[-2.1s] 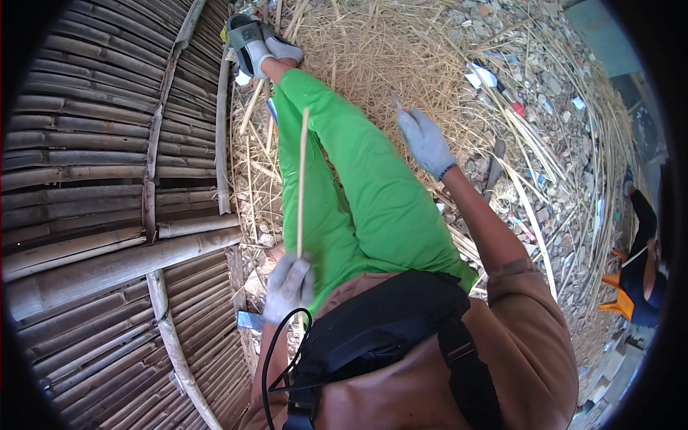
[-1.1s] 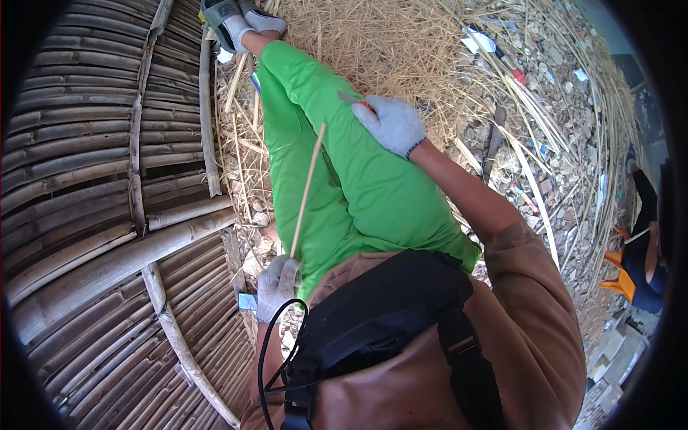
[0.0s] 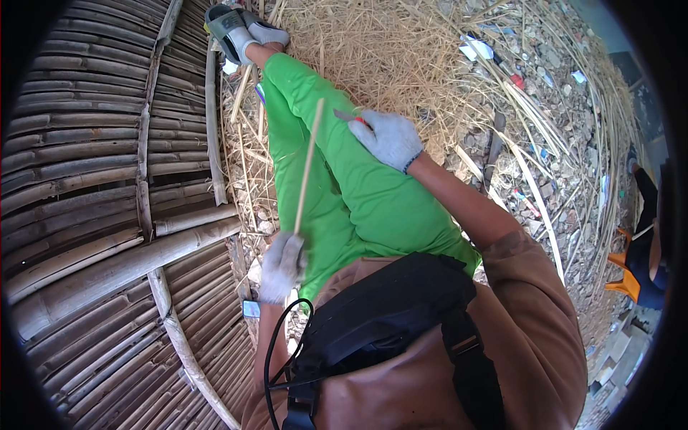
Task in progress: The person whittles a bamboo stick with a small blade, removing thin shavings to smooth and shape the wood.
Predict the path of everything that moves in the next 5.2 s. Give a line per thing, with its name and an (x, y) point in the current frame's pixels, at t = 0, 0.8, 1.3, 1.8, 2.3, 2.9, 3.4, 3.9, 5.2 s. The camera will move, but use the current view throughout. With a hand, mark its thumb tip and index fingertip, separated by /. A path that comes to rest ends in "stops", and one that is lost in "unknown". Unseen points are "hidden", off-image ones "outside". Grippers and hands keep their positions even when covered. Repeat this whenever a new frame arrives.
thin bamboo stick: (305, 181) (294, 217) (333, 155) (278, 219) (331, 156) (268, 200) (327, 167) (283, 221) (312, 168)
left hand: (298, 236)/(304, 243) (280, 271)/(287, 278) (318, 198)/(322, 209) (272, 273)/(280, 278) (311, 198)/(316, 211) (274, 255)/(281, 258) (311, 212)/(316, 220) (272, 275)/(277, 285) (294, 228)/(299, 234)

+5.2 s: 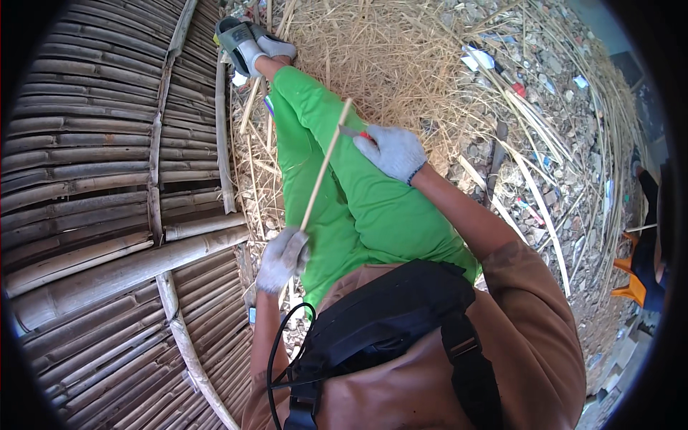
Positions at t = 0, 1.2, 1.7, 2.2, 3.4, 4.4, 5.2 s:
thin bamboo stick: (320, 177) (340, 161) (336, 176) (302, 227) (284, 198) (309, 186) (281, 209)
left hand: (302, 234)/(307, 241) (319, 205)/(323, 212) (314, 220)/(319, 229) (277, 276)/(284, 282) (271, 254)/(278, 258) (290, 240)/(293, 244) (268, 261)/(274, 269)

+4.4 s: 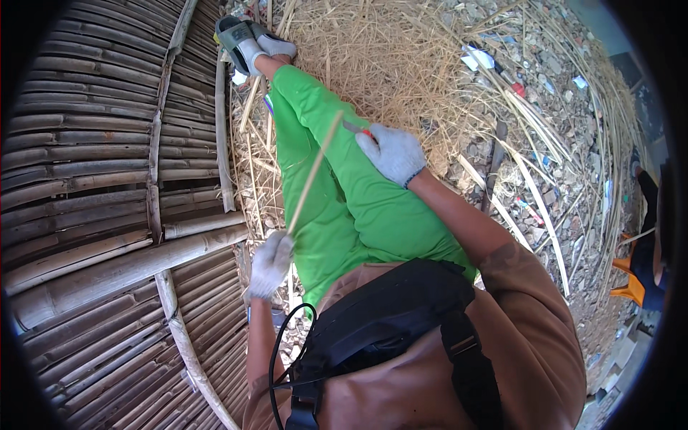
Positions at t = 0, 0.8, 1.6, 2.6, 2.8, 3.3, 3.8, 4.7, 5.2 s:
thin bamboo stick: (308, 185) (280, 208) (299, 210) (287, 214) (287, 186) (328, 170) (320, 191) (324, 192) (325, 187)
left hand: (289, 239)/(292, 243) (267, 260)/(273, 268) (273, 261)/(279, 265) (272, 259)/(274, 259) (272, 241)/(277, 243) (308, 213)/(307, 215) (295, 241)/(296, 243) (297, 241)/(298, 241) (298, 236)/(303, 241)
right hand: (359, 136)/(376, 142) (364, 135)/(379, 141) (366, 132)/(383, 142) (367, 132)/(381, 141) (370, 126)/(386, 130) (364, 138)/(380, 141) (363, 138)/(377, 142) stops

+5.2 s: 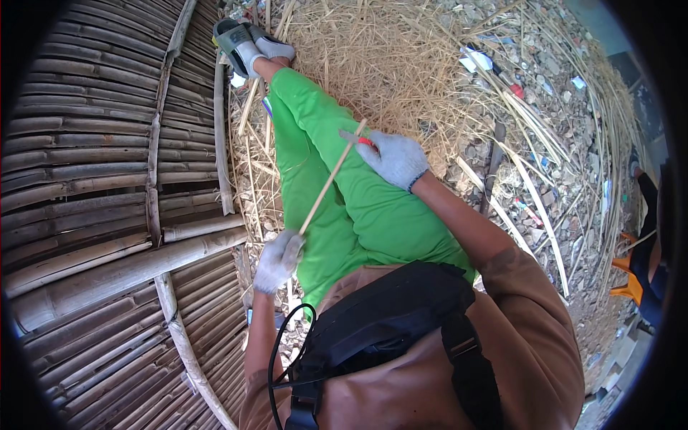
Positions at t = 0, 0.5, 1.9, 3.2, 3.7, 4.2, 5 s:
thin bamboo stick: (325, 189) (321, 195) (290, 202) (331, 172) (293, 213) (328, 173) (330, 179)
left hand: (298, 238)/(302, 244) (293, 243)/(295, 245) (279, 256)/(284, 259) (304, 218)/(303, 220) (269, 262)/(272, 263) (303, 217)/(300, 218) (303, 225)/(303, 227)

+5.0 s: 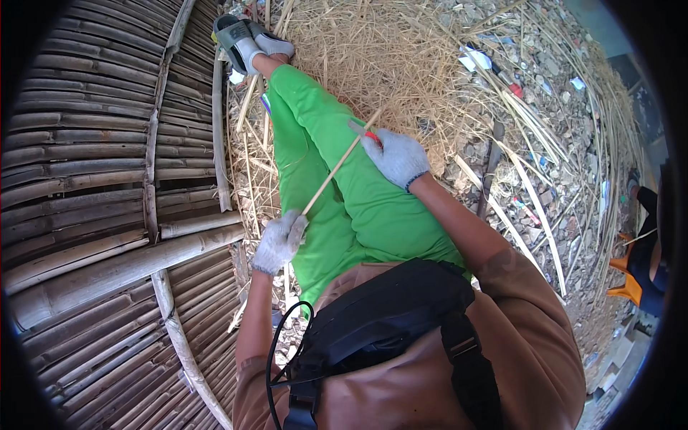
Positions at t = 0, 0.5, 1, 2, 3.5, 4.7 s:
thin bamboo stick: (331, 175) (281, 215) (327, 171) (325, 175) (313, 184) (329, 179)
left hand: (302, 221)/(303, 222) (265, 265)/(269, 267) (298, 214)/(298, 214) (296, 217)/(298, 220) (286, 243)/(289, 242) (297, 233)/(302, 238)

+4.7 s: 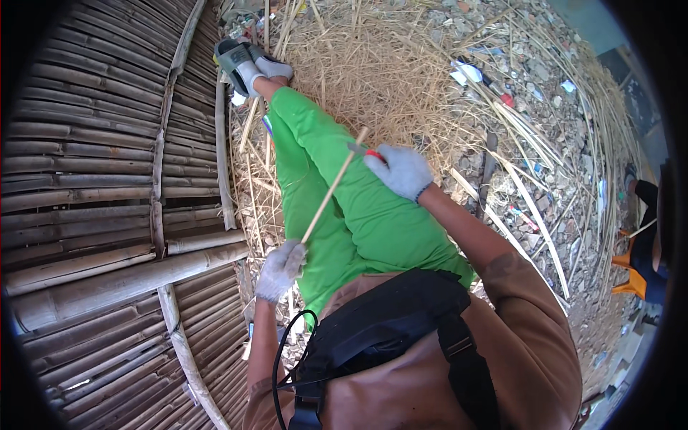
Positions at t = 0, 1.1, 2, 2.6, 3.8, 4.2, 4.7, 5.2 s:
thin bamboo stick: (328, 197) (284, 231) (356, 159) (343, 188) (353, 197) stops
small red-handled knife: (371, 153) (444, 120) (387, 124) (419, 92) (384, 159) (380, 164) (415, 106) (385, 148)
left hand: (299, 249)/(303, 254) (264, 287)/(270, 292) (350, 192)/(358, 189) (338, 231)/(347, 228) (347, 241)/(355, 238) stops
right hand: (367, 159)/(382, 162) (435, 124)/(442, 131) (380, 140)/(404, 135) (414, 103)/(431, 107) (385, 168)/(401, 160) (381, 176)/(400, 166) (410, 117)/(424, 120) (387, 156)/(404, 149)

